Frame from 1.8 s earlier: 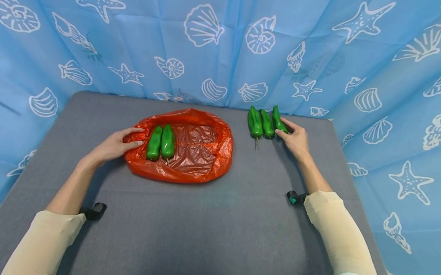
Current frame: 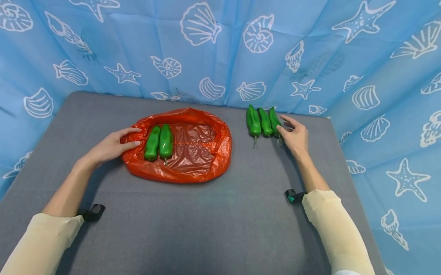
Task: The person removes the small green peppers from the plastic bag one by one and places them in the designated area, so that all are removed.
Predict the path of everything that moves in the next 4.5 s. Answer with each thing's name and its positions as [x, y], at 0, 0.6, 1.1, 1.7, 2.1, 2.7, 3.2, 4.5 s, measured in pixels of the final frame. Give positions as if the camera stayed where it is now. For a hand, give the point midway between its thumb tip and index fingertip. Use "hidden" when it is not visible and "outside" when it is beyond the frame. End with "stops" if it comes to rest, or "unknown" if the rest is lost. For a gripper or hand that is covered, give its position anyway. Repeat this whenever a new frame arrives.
right hand: [284, 121] [278, 120] [263, 121] [247, 128] [235, 130] [220, 131] [198, 137] [171, 139]

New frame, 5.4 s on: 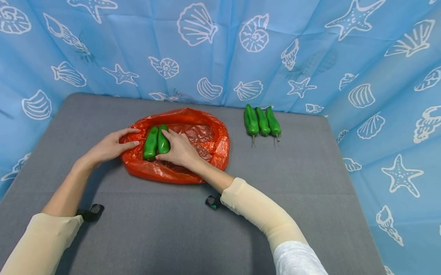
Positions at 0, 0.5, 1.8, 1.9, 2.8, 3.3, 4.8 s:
small green pepper: [163, 141] [164, 141] [183, 133] [184, 133] [205, 131] [218, 132] [254, 147]
right hand: [163, 142] [164, 141] [184, 133] [187, 133] [208, 131] [221, 134] [258, 149]

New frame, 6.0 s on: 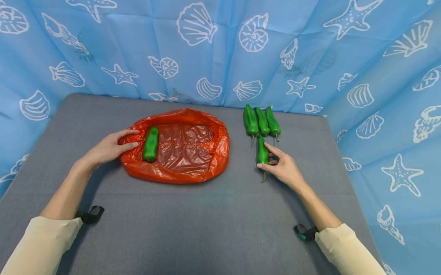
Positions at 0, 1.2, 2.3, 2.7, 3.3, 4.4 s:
right hand: [266, 155] [263, 147] [222, 143] [204, 144] [182, 146] [160, 141]

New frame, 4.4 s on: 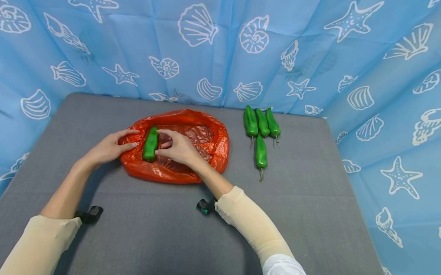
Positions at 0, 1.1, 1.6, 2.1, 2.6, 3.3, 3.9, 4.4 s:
small green pepper: [150, 144] [152, 143] [152, 142] [155, 140] [159, 138] [171, 135] [185, 135] [196, 138]
right hand: [160, 141] [148, 145] [150, 146] [155, 143] [160, 141] [173, 139] [186, 139] [198, 142]

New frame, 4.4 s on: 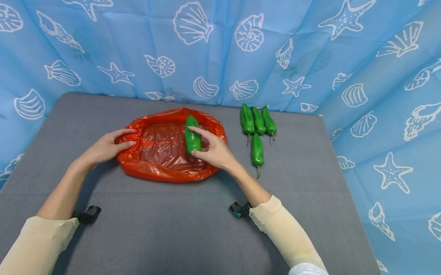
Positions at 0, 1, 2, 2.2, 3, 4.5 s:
small green pepper: [193, 136] [226, 136] [261, 144] [266, 145] [270, 152] [269, 152]
right hand: [194, 140] [228, 139] [262, 145] [267, 147] [272, 155] [278, 152]

